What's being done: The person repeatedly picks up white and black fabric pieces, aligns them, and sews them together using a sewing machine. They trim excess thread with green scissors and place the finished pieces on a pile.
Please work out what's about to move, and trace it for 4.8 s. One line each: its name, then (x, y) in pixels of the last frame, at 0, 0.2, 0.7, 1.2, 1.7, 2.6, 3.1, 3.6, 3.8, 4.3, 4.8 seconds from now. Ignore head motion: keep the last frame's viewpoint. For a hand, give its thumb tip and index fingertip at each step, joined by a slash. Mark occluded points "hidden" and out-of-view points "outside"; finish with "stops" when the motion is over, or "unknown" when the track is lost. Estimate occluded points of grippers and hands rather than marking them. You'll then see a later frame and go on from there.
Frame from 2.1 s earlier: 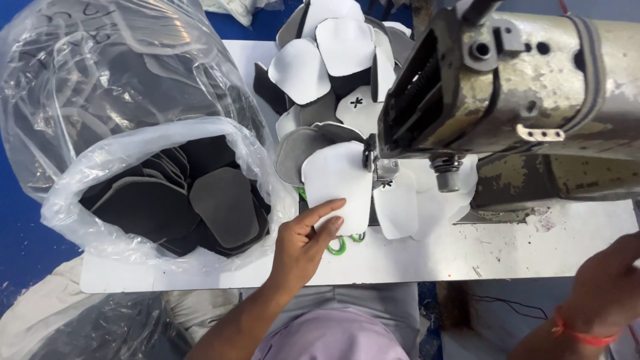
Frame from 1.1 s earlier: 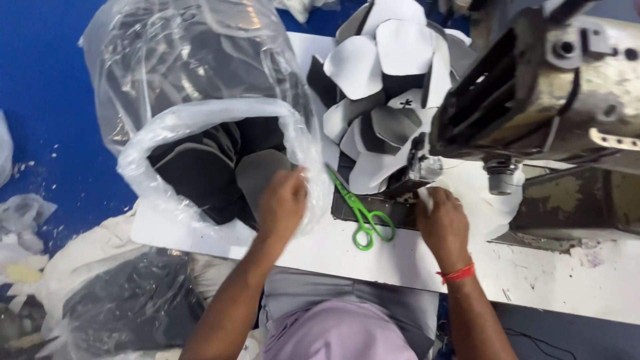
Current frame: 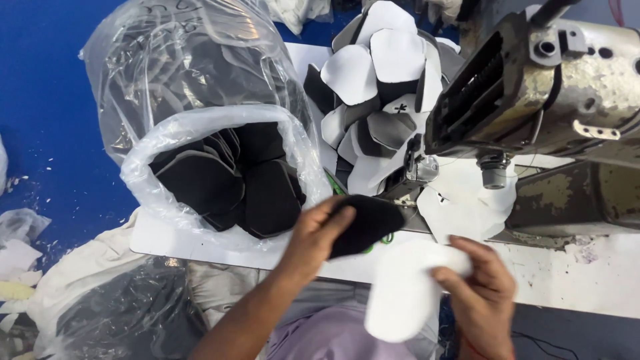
white fabric piece: (408, 286) (402, 261) (402, 265) (408, 270) (386, 212) (374, 175) (379, 161) (378, 155) (364, 168) (364, 180) (372, 173)
black fabric piece: (365, 223) (403, 218) hidden hidden hidden hidden hidden hidden hidden hidden hidden
left hand: (346, 209)/(356, 202) (378, 227)/(394, 228) (395, 251)/(401, 231) (403, 268)/(402, 212) (356, 235)/(335, 198) (375, 209)/(375, 179) (371, 193)/(382, 169) (372, 187)/(382, 164) (374, 203)/(380, 183) (385, 210)/(381, 182) (352, 190)/(351, 173)
right hand: (440, 268)/(451, 241) (420, 253)/(433, 227) (421, 253)/(451, 222) (401, 270)/(406, 247) (410, 235)/(430, 200) (416, 209)/(415, 196) unknown

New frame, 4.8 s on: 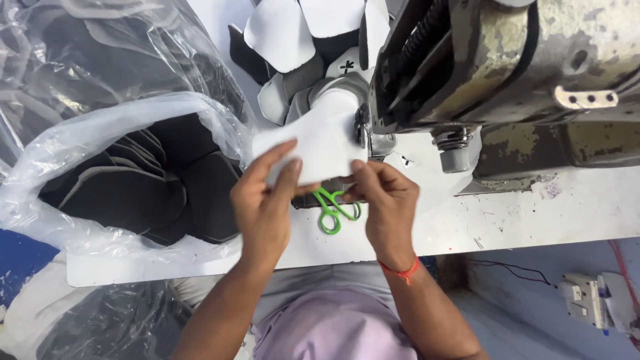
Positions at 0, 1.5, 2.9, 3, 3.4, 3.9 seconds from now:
white fabric piece: (315, 142) (330, 108) (333, 117) stops
white fabric piece: (422, 172) (422, 172) (438, 252) (400, 269) (361, 249) (362, 249)
black fabric piece: (213, 196) (213, 196) (259, 197) (308, 216) (357, 202) (370, 209)
left hand: (297, 163)/(295, 141) (334, 146)/(338, 113) (248, 180)/(248, 156) (292, 191)/(308, 178) (322, 211)/(355, 203) (352, 236)/(357, 211)
right hand: (358, 165)/(351, 171) (453, 145)/(463, 136) (476, 237)/(491, 227) (427, 247)/(442, 231) (378, 238)/(393, 211) (392, 232)/(428, 181)

